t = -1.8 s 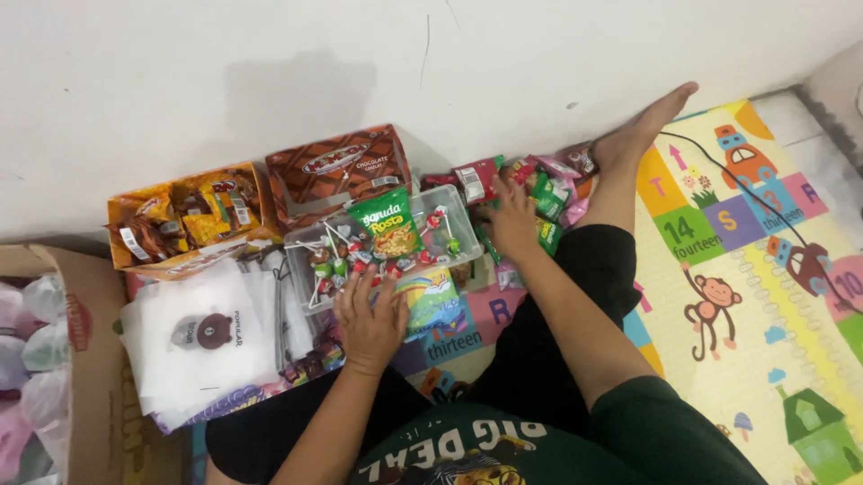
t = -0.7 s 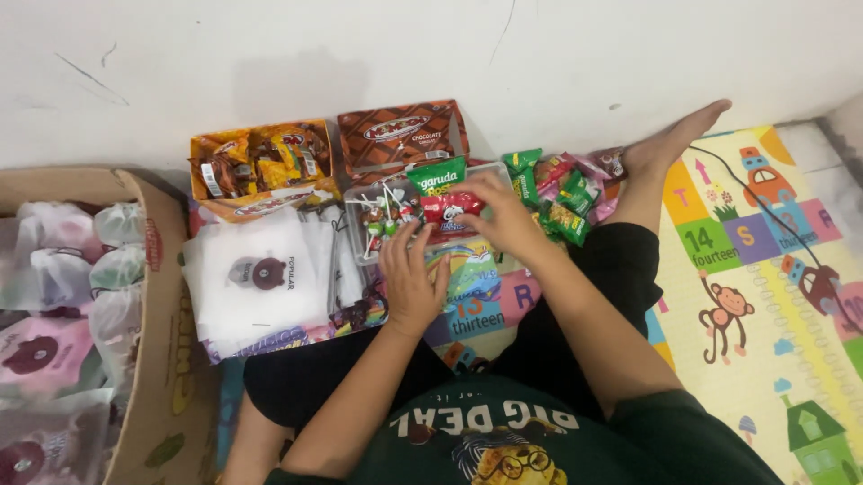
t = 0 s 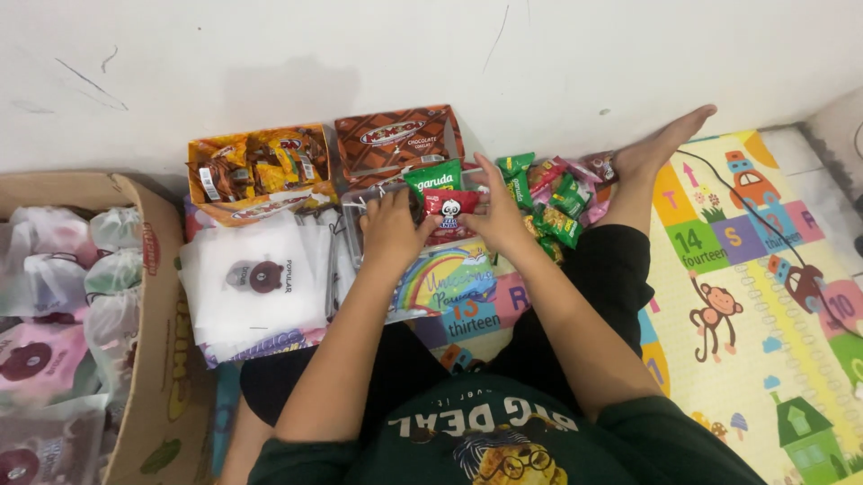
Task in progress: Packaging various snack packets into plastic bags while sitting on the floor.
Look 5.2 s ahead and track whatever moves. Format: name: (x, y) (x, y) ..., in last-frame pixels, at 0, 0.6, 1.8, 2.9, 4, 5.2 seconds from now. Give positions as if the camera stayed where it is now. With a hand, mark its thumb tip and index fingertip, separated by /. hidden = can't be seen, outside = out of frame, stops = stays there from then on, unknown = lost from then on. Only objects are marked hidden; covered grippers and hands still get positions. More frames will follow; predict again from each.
yellow-orange snack packet: hidden hidden hidden (477, 214) (447, 237) (457, 231)
left hand: (441, 221)/(407, 191) (455, 230)/(424, 170) (285, 164)/(294, 173) (420, 238)/(409, 218) (338, 243)/(339, 235) (322, 257)/(317, 248)
right hand: (459, 222)/(479, 151) (463, 216)/(474, 151) (470, 201)/(476, 171) (467, 225)/(495, 174) (444, 240)/(434, 227) (426, 262)/(414, 249)

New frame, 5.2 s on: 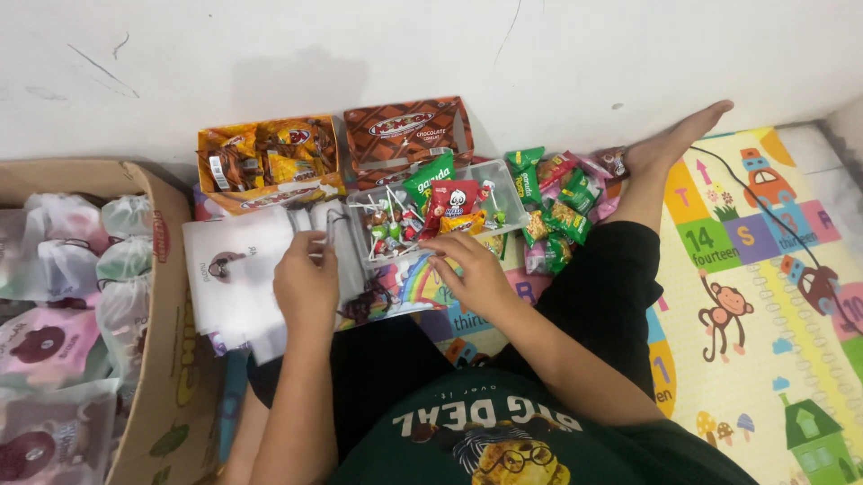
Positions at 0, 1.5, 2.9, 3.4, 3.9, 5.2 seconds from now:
green Garuda Rosta snack packet: (430, 181) (452, 196) (474, 219) (417, 219) (412, 212) (436, 228)
frosted drawstring bag with bear print: (251, 272) (381, 227) (400, 231) (415, 227) (457, 227) (478, 240)
left hand: (329, 250)/(323, 240) (400, 236)/(405, 204) (450, 249)/(455, 194) (467, 260)/(477, 213) (515, 280)/(516, 241) (445, 267)/(409, 223)
right hand: (432, 257)/(420, 244) (466, 198)/(468, 191) (481, 223)/(472, 199) (468, 250)/(451, 240) (469, 247)/(458, 220) (505, 236)/(494, 215)

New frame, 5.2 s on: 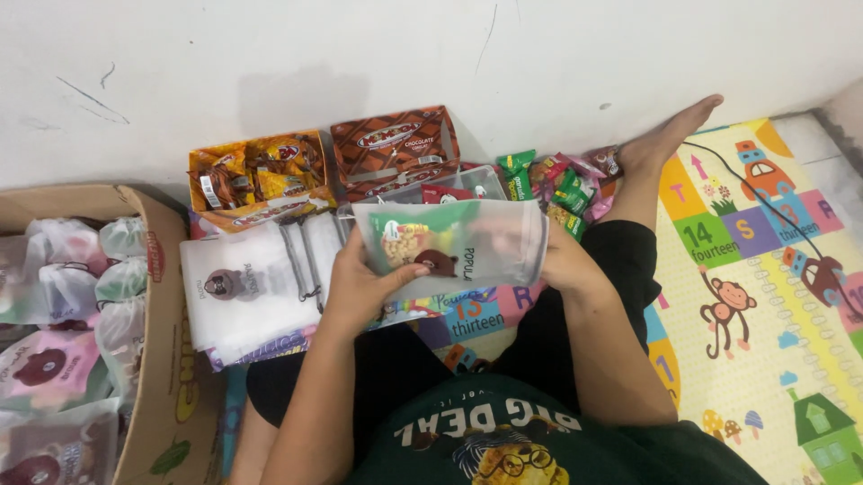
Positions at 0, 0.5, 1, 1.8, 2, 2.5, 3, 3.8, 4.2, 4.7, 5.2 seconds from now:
green Garuda Rosta snack packet: (421, 234) (295, 197) (337, 201) (393, 216) (402, 220) (385, 216) (334, 205) (367, 208) (388, 214) (406, 222) (384, 218)
red panda snack packet: (445, 194) (442, 208) (483, 174) (440, 233) (425, 254) (406, 255) (357, 240) (390, 251) (402, 261) (411, 272) (384, 259)
yellow-orange snack packet: (452, 235) (452, 235) (452, 235) (452, 235) (452, 235) (452, 235) (452, 235) (500, 176) (456, 249) (448, 248) (440, 246)
frosted drawstring bag with bear print: (449, 245) (329, 179) (371, 194) (428, 232) (432, 237) (414, 229) (374, 201) (409, 218) (423, 235) (437, 246) (416, 234)
left hand: (431, 273)/(395, 231) (327, 224)/(298, 202) (352, 226)/(340, 207) (404, 251)/(390, 227) (419, 262)/(399, 228) (408, 256)/(382, 221) (342, 223)/(340, 213) (376, 235)/(378, 227) (400, 251)/(393, 233) (421, 272)/(417, 245) (405, 253)/(407, 237)
right hand: (488, 239)/(477, 219) (464, 211)/(451, 195) (488, 181)/(492, 161) (496, 233)/(494, 250) (470, 260)/(456, 249) (469, 248)/(471, 250) (473, 234)/(466, 212) (535, 184)/(535, 179) (499, 240)/(499, 184) (470, 259)/(475, 232) (480, 240)/(465, 221)

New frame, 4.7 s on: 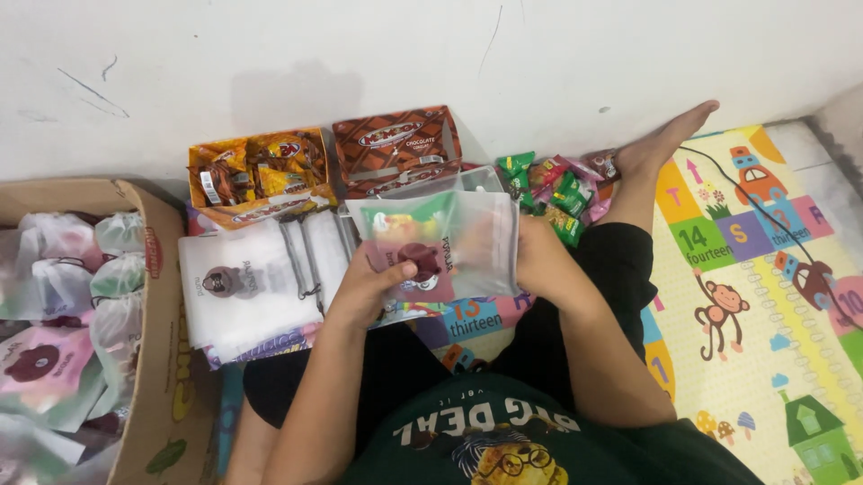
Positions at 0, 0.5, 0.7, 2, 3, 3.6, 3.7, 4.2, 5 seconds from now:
green Garuda Rosta snack packet: (407, 221) (385, 217) (348, 208) (381, 213) (413, 199) hidden hidden hidden hidden
red panda snack packet: (415, 269) (388, 257) (364, 254) (408, 260) (436, 239) hidden hidden hidden hidden
yellow-orange snack packet: (449, 247) (441, 245) (416, 239) (446, 239) hidden hidden hidden hidden hidden
frosted drawstring bag with bear print: (438, 245) (417, 233) (384, 220) (420, 225) (446, 198) (448, 206) (441, 212) (455, 216) (447, 221)
left hand: (422, 271)/(418, 244) (406, 252)/(408, 236) (376, 245)/(367, 226) (403, 264)/(396, 240) (430, 235)/(421, 210) (419, 219)/(381, 175) (416, 217)/(392, 184) (426, 198)/(429, 184) (327, 216)/(353, 198)
right hand: (472, 259)/(476, 231) (481, 240)/(466, 220) (471, 242)/(461, 227) (489, 221)/(479, 198) (467, 206)/(471, 188) (468, 181)/(464, 175) (456, 184)/(456, 182) (524, 185)/(473, 171) (581, 177)/(542, 156)

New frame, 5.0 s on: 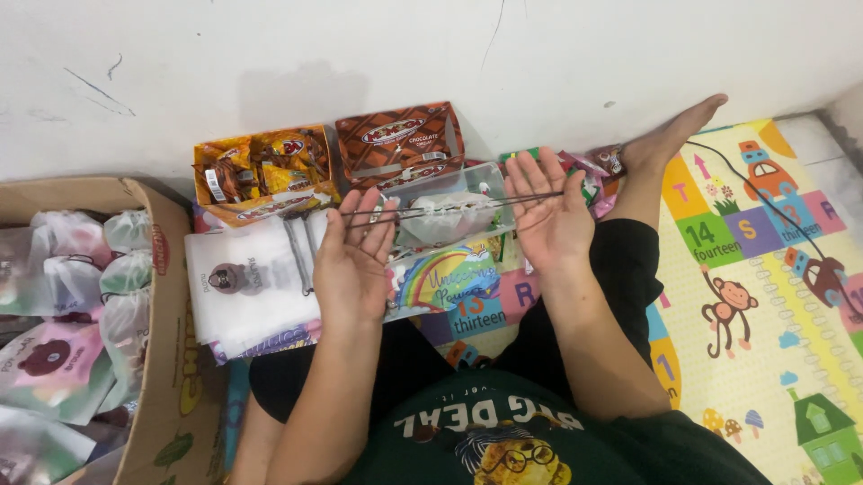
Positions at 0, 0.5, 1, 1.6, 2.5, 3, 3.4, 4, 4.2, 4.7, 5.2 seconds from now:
left hand: (330, 213)/(355, 195) (309, 219)/(332, 201) (335, 209)/(354, 196) (454, 256)/(428, 199) (383, 213)/(405, 210) (408, 234)/(410, 221) (397, 224)/(400, 224) (377, 219)/(398, 217) (397, 218)/(416, 221) (436, 247)/(389, 200) (449, 253)/(418, 210)
right hand: (584, 172)/(544, 151) (603, 174)/(570, 152) (453, 244)/(456, 190) (450, 229)/(450, 205) (476, 240)/(468, 210) (490, 210)/(481, 199) (495, 202)/(487, 208) (493, 203)/(490, 220) (498, 209)/(491, 223) (493, 227)/(493, 194) (465, 261)/(462, 214)

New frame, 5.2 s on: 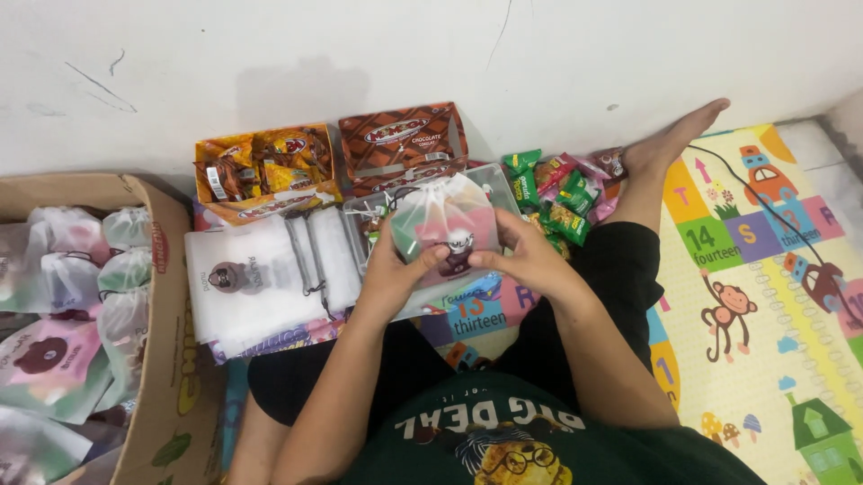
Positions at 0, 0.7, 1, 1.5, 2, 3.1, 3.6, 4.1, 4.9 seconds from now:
red panda snack packet: (456, 236) (455, 231) (464, 256) (481, 300) (489, 322) (50, 315) hidden hidden hidden
frosted drawstring bag with bear print: (445, 232) (443, 231) (458, 254) (479, 301) (485, 315) (54, 329) (57, 414) (66, 411) (86, 420)
left hand: (452, 255)/(420, 211) (464, 276)/(417, 213) (465, 303)/(440, 236) (479, 331)/(457, 261) (483, 346)/(475, 280) (84, 335)/outside (57, 395)/(3, 447) (57, 413)/outside (469, 250)/(483, 239)
right hand: (468, 263)/(465, 215) (460, 266)/(464, 212) (471, 254)/(463, 229) (461, 250)/(461, 253) (529, 146)/(516, 175) (506, 204)/(510, 174) (503, 202)/(508, 174) (514, 202)/(520, 177) (574, 185)/(582, 169)

